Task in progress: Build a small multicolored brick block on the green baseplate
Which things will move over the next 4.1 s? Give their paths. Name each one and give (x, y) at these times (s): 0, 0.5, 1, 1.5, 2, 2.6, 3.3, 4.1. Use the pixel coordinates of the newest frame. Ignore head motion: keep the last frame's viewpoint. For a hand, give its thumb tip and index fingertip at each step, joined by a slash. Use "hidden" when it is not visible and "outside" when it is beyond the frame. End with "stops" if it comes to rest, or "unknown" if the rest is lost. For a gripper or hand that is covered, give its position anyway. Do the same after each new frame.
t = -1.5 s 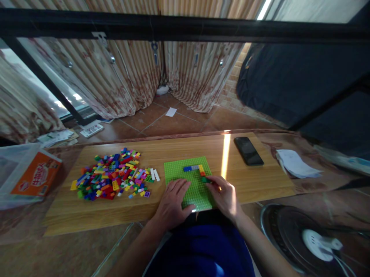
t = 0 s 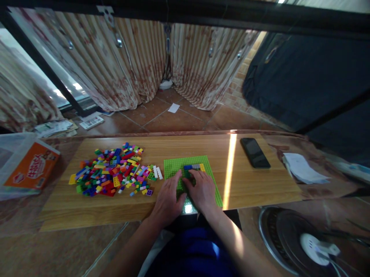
left hand: (182, 194)/(182, 172) (184, 187)/(182, 165) (184, 179)/(183, 160) (183, 179)/(183, 162) (183, 179)/(184, 162) (183, 177)/(183, 161) (185, 178)/(188, 175) (188, 178)/(185, 162)
right hand: (185, 178)/(188, 172) (202, 189)/(198, 185) (191, 176)/(188, 174) (190, 176)/(187, 173) (190, 176)/(187, 173) (190, 177)/(184, 172) (190, 179)/(185, 172) (225, 184)/(218, 179)

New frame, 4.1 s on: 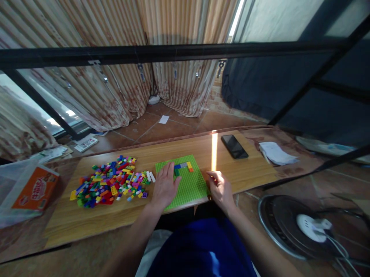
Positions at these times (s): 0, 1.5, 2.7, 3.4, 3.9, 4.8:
right hand: (210, 177)/(205, 175) (190, 167)/(188, 167) (190, 162)/(189, 163) (184, 167)/(181, 166) (184, 166)/(182, 167) (182, 168)/(179, 166)

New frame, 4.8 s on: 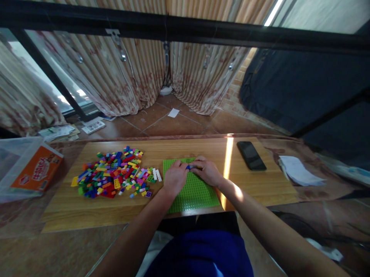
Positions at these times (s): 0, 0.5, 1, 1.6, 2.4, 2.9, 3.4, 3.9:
blue brick: (188, 167) (188, 166) (187, 167) (187, 164) (183, 160) (183, 160) (179, 159) (178, 186)
left hand: (188, 170)/(187, 169) (187, 169)/(186, 168) (188, 169)/(188, 167) (188, 166)/(188, 164) (182, 162)/(184, 159) (183, 162)/(184, 160) (181, 161)/(181, 159) (179, 189)/(180, 186)

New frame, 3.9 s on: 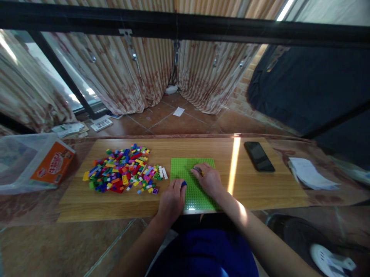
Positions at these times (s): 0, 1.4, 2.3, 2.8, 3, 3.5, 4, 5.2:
yellow brick: (202, 174) hidden hidden hidden hidden hidden hidden (198, 182)
left hand: (184, 187)/(185, 184) (183, 181)/(185, 177) (186, 185)/(187, 182) (185, 185)/(185, 181) (184, 184)/(184, 180) (180, 182)/(184, 170) (179, 180)/(185, 172) (191, 181)/(192, 172)
right hand: (192, 171)/(194, 172) (195, 175)/(191, 172) (187, 172)/(185, 171) (187, 172)/(186, 172) (188, 172)/(187, 173) (188, 173)/(188, 174) (187, 171)/(186, 171) (202, 188)/(202, 178)

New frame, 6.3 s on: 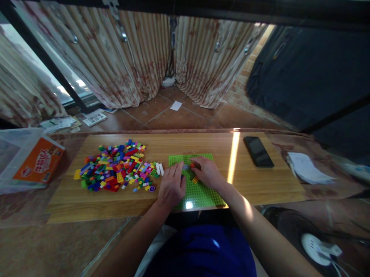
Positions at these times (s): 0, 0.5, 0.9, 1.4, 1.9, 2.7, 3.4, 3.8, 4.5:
dark green brick: hidden hidden hidden hidden hidden (173, 185) (194, 167) stops
left hand: (185, 177)/(184, 163) (185, 177)/(184, 163) (185, 177)/(184, 164) (185, 178)/(189, 166) (185, 178)/(189, 166) (167, 169)/(168, 157) (176, 171)/(176, 159) (181, 175)/(181, 163) (181, 175)/(182, 163)
right hand: (194, 168)/(188, 161) (195, 167)/(193, 169) (193, 169)/(190, 165) (192, 167)/(188, 168) (191, 167)/(188, 168) (191, 173)/(184, 171) (196, 169)/(192, 167) (197, 163)/(198, 169) (198, 167)/(194, 164)

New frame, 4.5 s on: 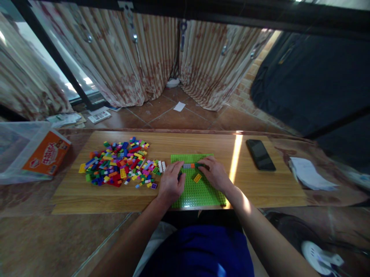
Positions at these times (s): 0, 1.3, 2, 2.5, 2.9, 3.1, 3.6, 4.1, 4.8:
blue brick: hidden hidden (180, 177) (180, 177) (183, 171) stops
left hand: (183, 174)/(184, 162) (186, 175)/(188, 164) (184, 178)/(182, 164) (181, 180)/(181, 174) (186, 174)/(182, 169) (188, 173)/(182, 169) (189, 175)/(182, 166) stops
right hand: (200, 167)/(196, 164) (198, 167)/(196, 169) (207, 165)/(202, 162) (196, 181)/(195, 173) (197, 179)/(198, 172) stops

